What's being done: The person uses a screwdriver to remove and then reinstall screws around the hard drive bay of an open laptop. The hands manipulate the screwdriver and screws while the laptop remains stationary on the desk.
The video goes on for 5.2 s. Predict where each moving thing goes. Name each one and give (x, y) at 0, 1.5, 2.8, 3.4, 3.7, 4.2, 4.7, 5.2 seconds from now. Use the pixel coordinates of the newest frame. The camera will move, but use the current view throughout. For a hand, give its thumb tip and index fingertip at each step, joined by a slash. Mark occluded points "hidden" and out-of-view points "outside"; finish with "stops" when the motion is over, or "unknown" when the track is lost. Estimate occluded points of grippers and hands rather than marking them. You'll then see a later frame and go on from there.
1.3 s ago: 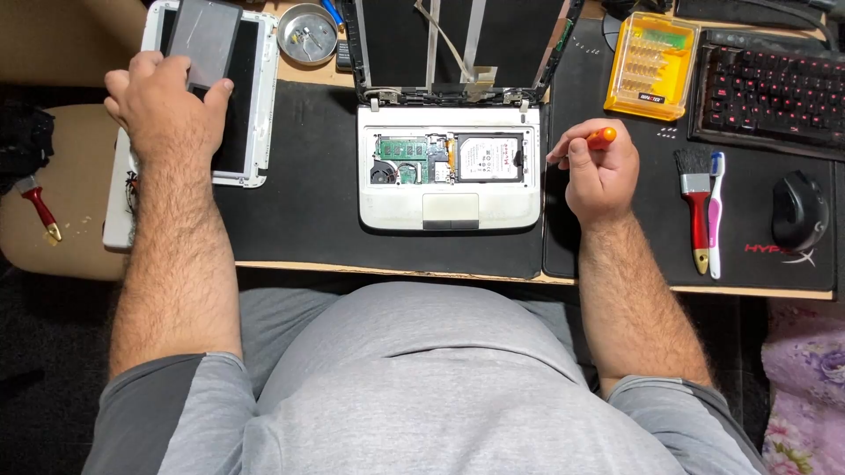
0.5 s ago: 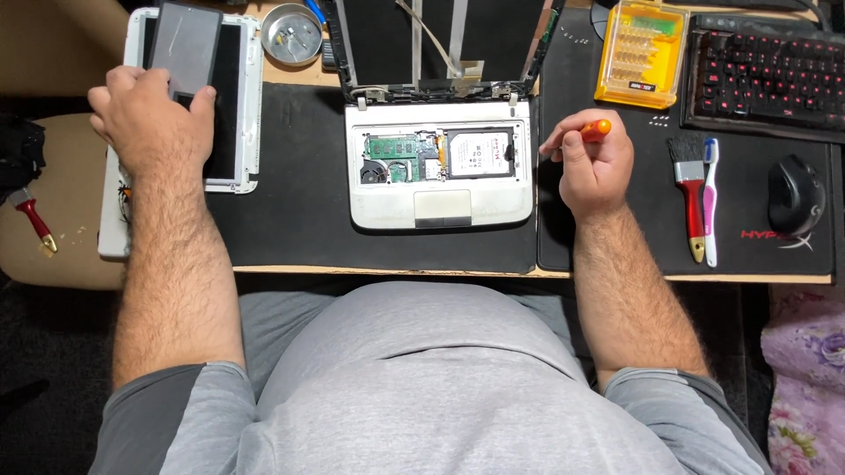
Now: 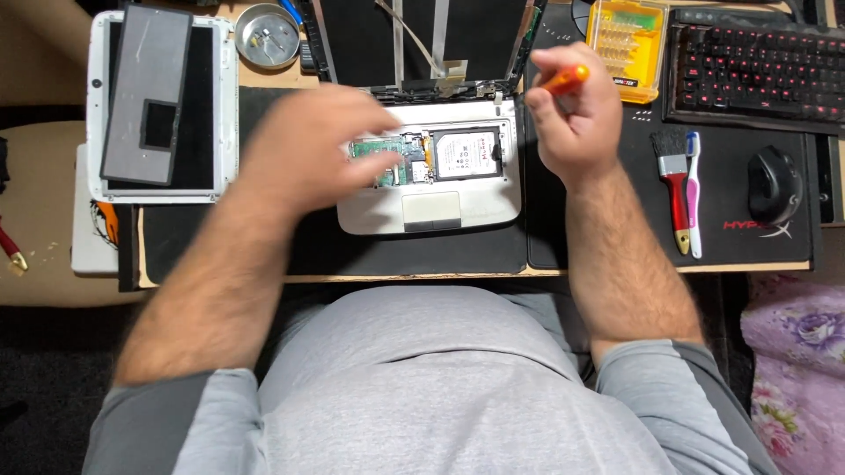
orange-handled screwdriver: (561, 82) (530, 96) (522, 105) (515, 105) (516, 101) (514, 105) (506, 111) (506, 112)
left hand: (398, 158)/(394, 132) (449, 178)/(438, 163) (444, 234)/(445, 188) (453, 224)/(443, 189) (452, 222)/(446, 185) (447, 233)/(451, 184) (441, 234)/(447, 186) (439, 234)/(443, 185)
right hand: (533, 90)/(531, 65) (508, 100)/(513, 85) (518, 99)/(509, 97) (521, 98)/(515, 82) (533, 89)/(516, 91) (510, 108)/(518, 94) (496, 121)/(506, 98) (494, 113)/(503, 95)

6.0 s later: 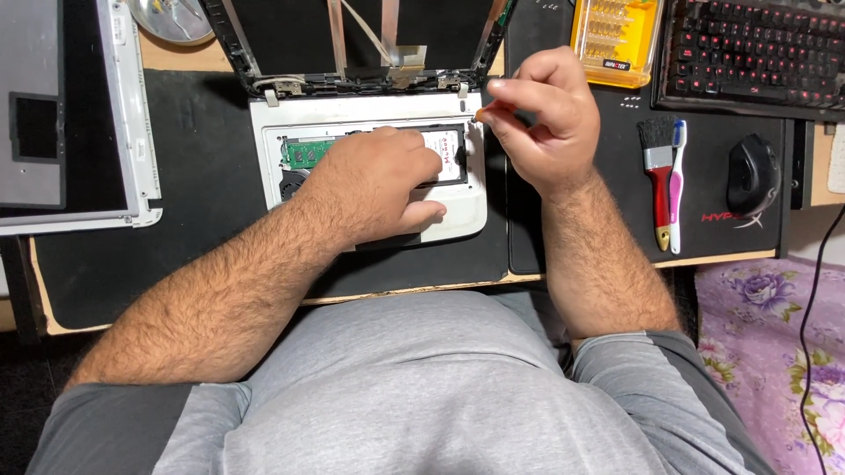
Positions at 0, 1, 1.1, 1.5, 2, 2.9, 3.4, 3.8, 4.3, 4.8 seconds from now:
orange-handled screwdriver: (495, 113) (497, 103) (496, 105) (497, 106) (498, 108) (502, 106) (501, 105) (504, 109) (512, 105) (518, 131)
left hand: (439, 217)/(416, 181) (437, 207)/(424, 177) (436, 208)/(422, 177) (437, 208)/(422, 176) (436, 209)/(423, 177) (437, 209)/(423, 176) (436, 210)/(423, 176) (436, 209)/(424, 177) (436, 209)/(424, 177) (445, 179)/(443, 132)
right hand: (480, 107)/(494, 85) (515, 105)/(491, 82) (497, 110)/(490, 84) (505, 108)/(487, 79) (481, 103)/(483, 84) (490, 99)/(484, 79) (487, 104)/(484, 84) (482, 106)/(483, 82) (505, 105)/(494, 75) (505, 127)/(517, 108)

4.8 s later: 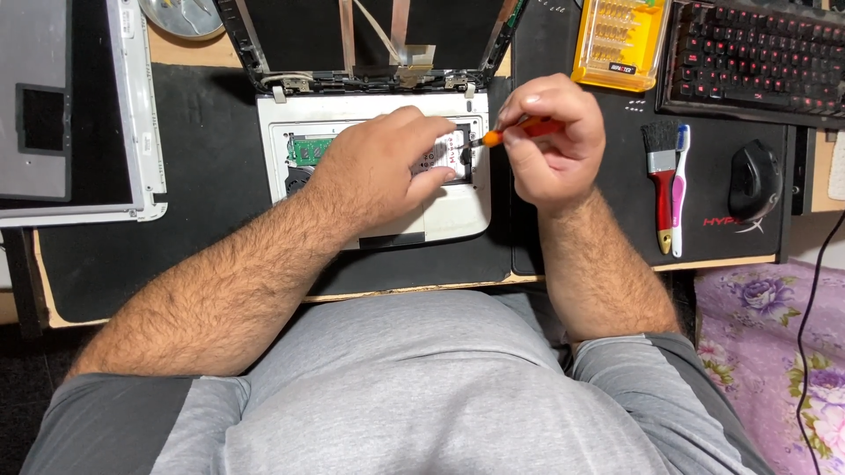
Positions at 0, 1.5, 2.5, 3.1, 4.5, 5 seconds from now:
orange-handled screwdriver: (526, 131) hidden (557, 96) outside hidden hidden
left hand: (451, 178)/(449, 131) (458, 163)/(453, 171) (447, 174)/(445, 164) (444, 177)/(438, 162) stops
right hand: (512, 126)/(525, 107) (453, 164)/(450, 164) (535, 80)/(526, 89) (562, 6)/(562, 13) outside outside

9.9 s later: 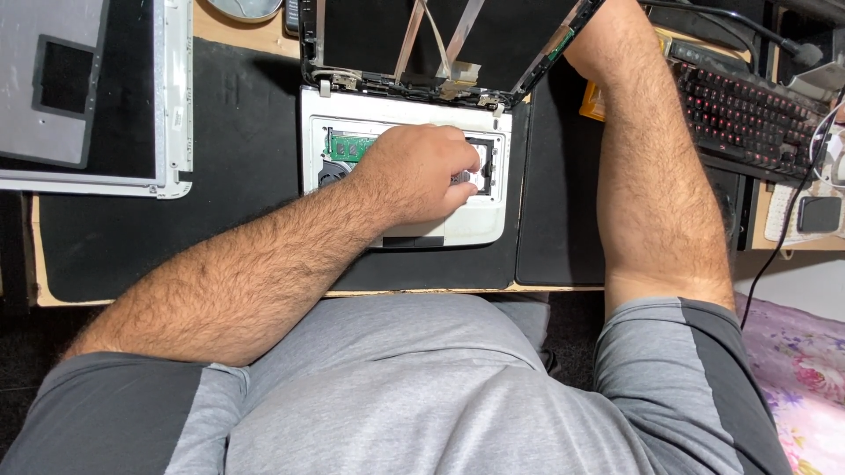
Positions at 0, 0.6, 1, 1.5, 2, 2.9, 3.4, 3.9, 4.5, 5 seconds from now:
orange-handled screwdriver: hidden (584, 31) (590, 47) (601, 72) (615, 106) (576, 167) (555, 198) (553, 209) (549, 203) (552, 201)
left hand: (471, 183)/(471, 169) (472, 190)/(466, 172) (473, 184)/(474, 171) (472, 192)/(465, 173) (464, 180)/(473, 167) (478, 190)/(479, 171) (493, 209)/(490, 184) (539, 206)/(534, 213) (547, 214)/(523, 194) (542, 211)/(525, 199)
right hand: (588, 26)/(582, 8) (585, 39)/(588, 43) (582, 33)/(573, 32) (582, 27)/(569, 30) (636, 79)/(625, 75) (537, 204)/(521, 194) (544, 210)/(548, 196) (565, 204)/(543, 203) (548, 214)/(544, 198) (557, 214)/(542, 204)

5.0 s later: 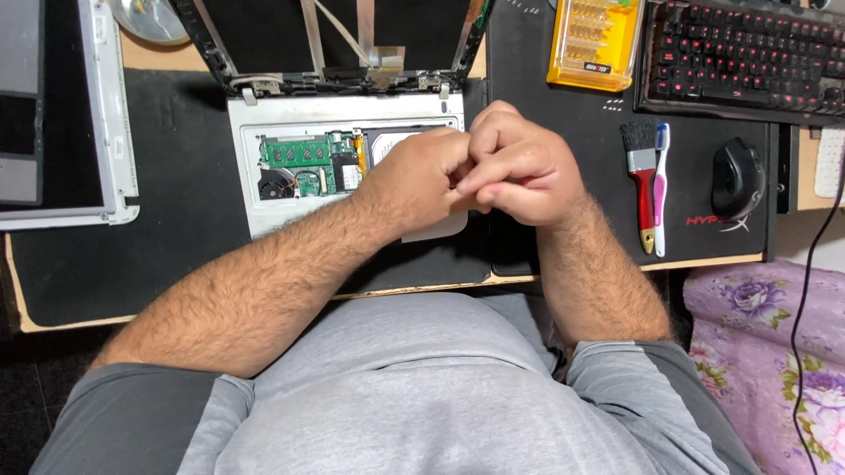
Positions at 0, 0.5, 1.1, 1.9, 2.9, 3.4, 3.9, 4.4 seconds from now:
left hand: (486, 197)/(465, 185) (467, 192)/(454, 186) (453, 187)/(454, 192) (478, 192)/(460, 188) (456, 188)/(458, 190) (453, 189)/(459, 191) (467, 193)/(461, 184) (470, 192)/(459, 182)
right hand: (480, 198)/(468, 189) (480, 188)/(464, 183) (482, 174)/(464, 174) (488, 187)/(466, 179) (486, 182)/(468, 178) (485, 181)/(469, 181) (484, 188)/(470, 180) (474, 194)/(468, 181)

